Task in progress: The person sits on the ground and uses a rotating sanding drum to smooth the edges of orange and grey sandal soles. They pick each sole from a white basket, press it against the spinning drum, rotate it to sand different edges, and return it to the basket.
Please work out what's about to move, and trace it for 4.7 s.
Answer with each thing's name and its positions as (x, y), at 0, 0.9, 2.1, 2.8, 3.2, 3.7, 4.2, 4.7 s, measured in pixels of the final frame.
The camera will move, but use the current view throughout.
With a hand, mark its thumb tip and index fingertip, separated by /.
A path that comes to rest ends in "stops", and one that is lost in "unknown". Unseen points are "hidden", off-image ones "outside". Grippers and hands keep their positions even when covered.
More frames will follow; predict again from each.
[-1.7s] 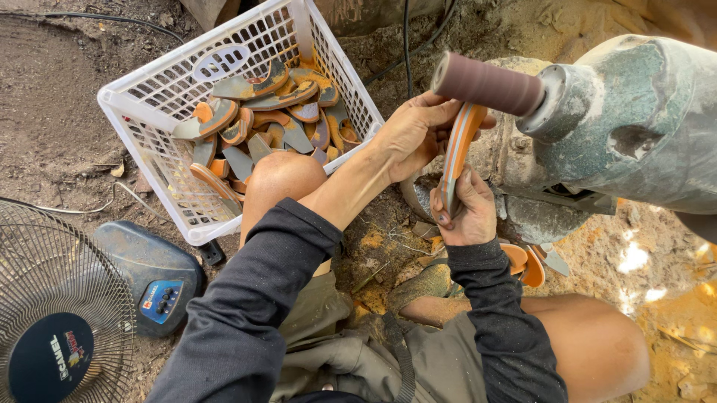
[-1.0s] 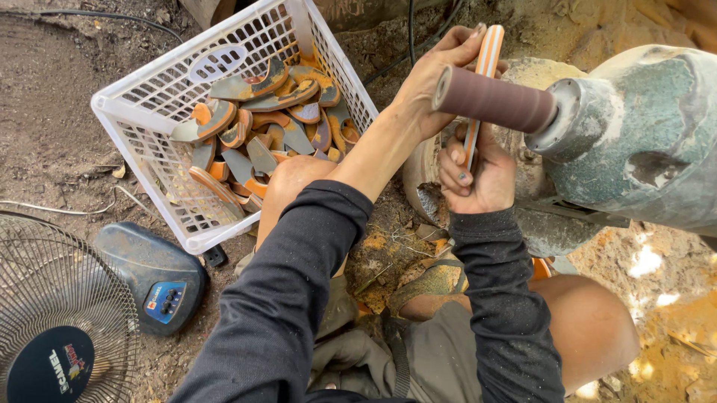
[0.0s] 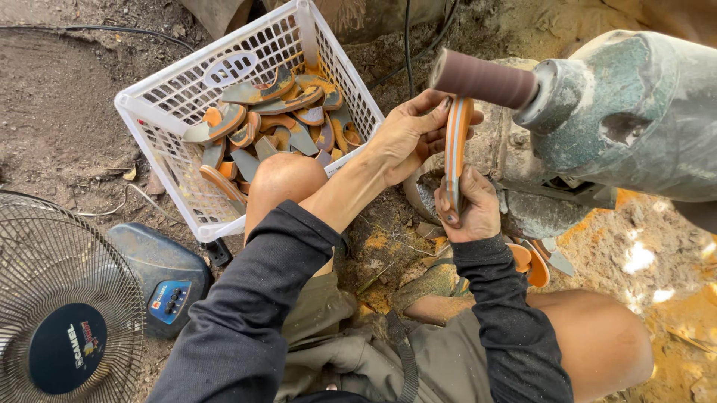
curved orange and grey layered sole piece: (456, 149) (467, 150) (447, 153) (446, 154) (445, 151) (445, 144) (446, 106) (486, 62)
left hand: (447, 104)/(458, 92) (454, 146)/(456, 127) (453, 100)/(466, 99) (452, 108)/(469, 97) (450, 100)/(464, 106) (454, 95)/(462, 102) (440, 91)/(454, 85) (461, 84)/(470, 71)
right hand: (473, 170)/(451, 172) (469, 176)/(470, 151) (478, 111)/(445, 134) (480, 131)/(441, 145) (475, 125)/(434, 148) (475, 113)/(439, 133) (420, 145)/(425, 146) (444, 117)/(442, 124)

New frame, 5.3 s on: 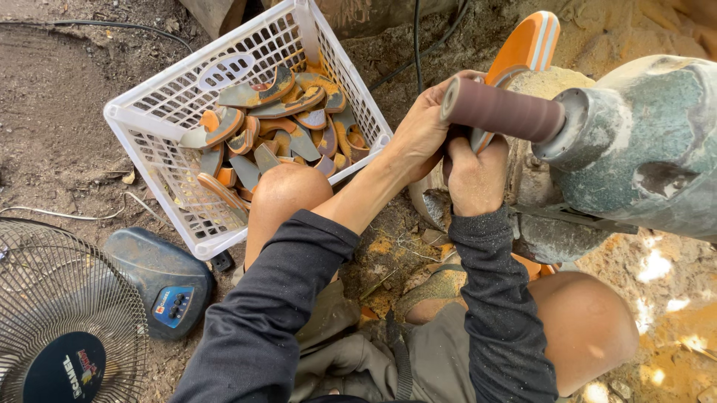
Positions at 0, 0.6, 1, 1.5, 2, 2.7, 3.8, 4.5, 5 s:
curved orange and grey layered sole piece: (504, 74) (474, 127) (492, 108) (472, 156) (492, 105) (469, 164) (488, 107) (470, 155) (472, 153)
left hand: (475, 97)/(486, 82) (461, 110)/(477, 105) (470, 104)/(481, 94) (459, 140)/(475, 137) (477, 101)/(491, 88) (453, 149)/(468, 146) (475, 103)/(486, 93) (448, 127)/(455, 132) (451, 130)/(471, 119)
right hand: (456, 137)/(453, 146) (453, 164)/(455, 178) (465, 151)/(488, 157) (466, 187)/(483, 203) (467, 155)/(485, 157) (474, 204)/(483, 205) (469, 149)/(473, 140) (479, 184)/(474, 174) (483, 187)/(476, 175)

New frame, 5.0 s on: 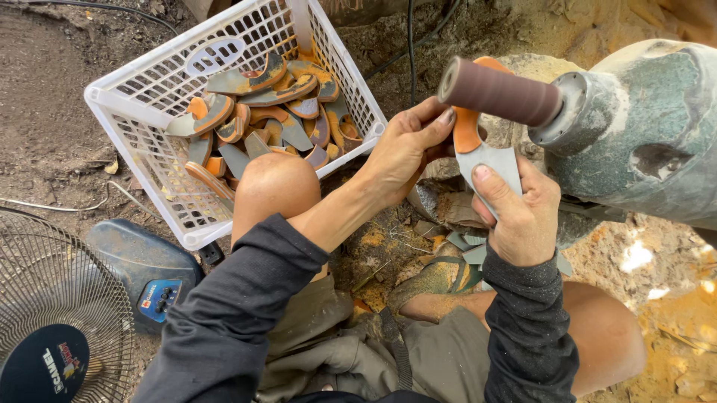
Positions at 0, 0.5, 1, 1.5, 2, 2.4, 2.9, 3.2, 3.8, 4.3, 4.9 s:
curved orange and grey layered sole piece: (472, 137) (494, 95) (498, 95) (471, 149) (484, 122) (501, 95) (468, 145) (468, 133) (485, 91) (473, 122) (472, 122)
left hand: (451, 113)/(470, 104) (474, 86)/(488, 73) (476, 86)/(487, 73) (445, 126)/(454, 128) (463, 103)/(479, 95) (474, 97)/(486, 82) (451, 89)/(469, 94) (467, 47)/(486, 54) (487, 2)/outside (484, 33)/(495, 39) (484, 35)/(495, 43)
right hand: (483, 170)/(476, 158) (476, 135)/(477, 131) (478, 137)/(480, 133) (483, 180)/(476, 173) (486, 153)/(495, 151) (487, 146)/(501, 139) (465, 188)/(473, 194) (493, 156)/(462, 150) (495, 128)/(474, 118) (484, 149)/(456, 138) (481, 150)/(453, 137)

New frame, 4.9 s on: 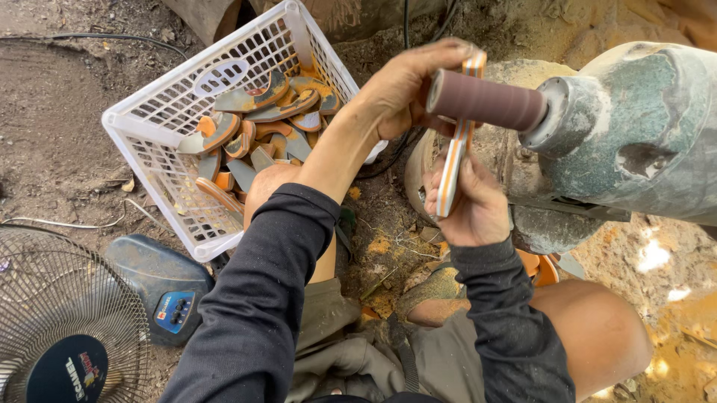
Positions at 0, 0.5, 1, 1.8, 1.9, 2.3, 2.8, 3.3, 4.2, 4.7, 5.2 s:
curved orange and grey layered sole piece: (460, 134) (468, 122) (468, 114) (458, 163) (459, 158) (460, 122) (456, 161) (447, 174) (440, 165) (475, 94) (493, 76)
left hand: (464, 53)/(478, 58) (446, 39)/(467, 35) (443, 35)/(469, 28) (453, 86)/(480, 105) (453, 85)/(479, 102) (453, 41)/(469, 41) (457, 84)/(480, 103) (452, 115)/(465, 120) (447, 115)/(458, 104) (446, 109)/(460, 103) (462, 87)/(476, 78)
right hand: (470, 161)/(444, 149) (490, 142)/(462, 132) (491, 140)/(465, 127) (458, 182)/(445, 162) (459, 180)/(445, 160) (471, 144)/(451, 123) (454, 182)/(446, 156) (468, 156)/(430, 172) (460, 166)/(424, 180) (430, 148)/(432, 145) (434, 127)/(435, 130)

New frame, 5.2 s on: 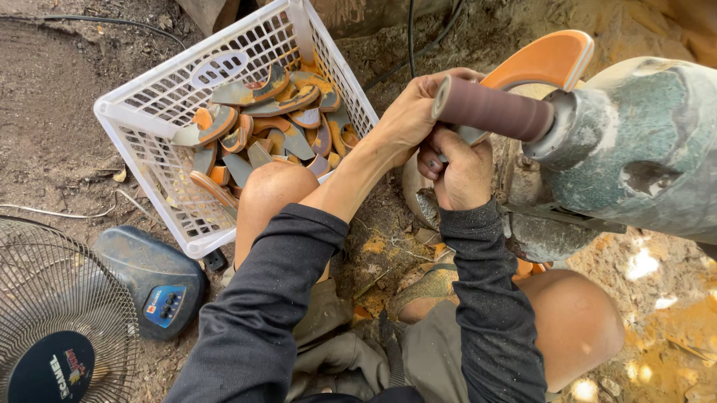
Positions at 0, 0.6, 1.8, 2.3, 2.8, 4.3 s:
curved orange and grey layered sole piece: (504, 84) (512, 85) (477, 86) (485, 83) (487, 83) (468, 155)
left hand: (472, 93)/(485, 85) (476, 94)/(490, 82) (463, 111)/(472, 113) (473, 103)/(481, 96) (472, 110)/(479, 114) (461, 104)/(472, 91)
right hand: (441, 133)/(442, 135) (441, 131)/(442, 128) (466, 152)/(476, 130) (468, 145)/(466, 131) (466, 152)/(465, 138) (447, 155)/(444, 167)

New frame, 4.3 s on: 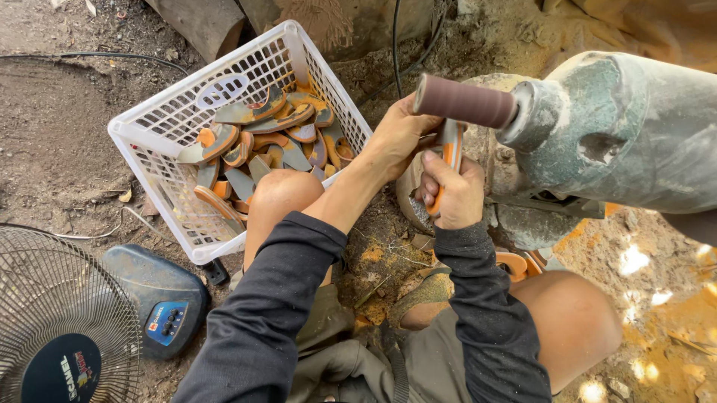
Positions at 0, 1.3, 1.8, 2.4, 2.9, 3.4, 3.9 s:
curved orange and grey layered sole piece: (449, 157) (451, 167) (450, 157) (459, 137) (450, 167) (449, 185) (445, 163)
left hand: (441, 113)/(450, 101) (448, 125)/(460, 120) (448, 115)/(456, 113) (456, 100)/(464, 85) (449, 126)/(463, 122) (448, 153)/(464, 135) (448, 115)/(455, 109)
right hand: (430, 156)/(429, 167) (427, 170)/(428, 186) (428, 163)/(427, 177) (433, 147)/(432, 161) (425, 177)/(425, 192) (421, 203)/(420, 216) (428, 163)/(428, 167)

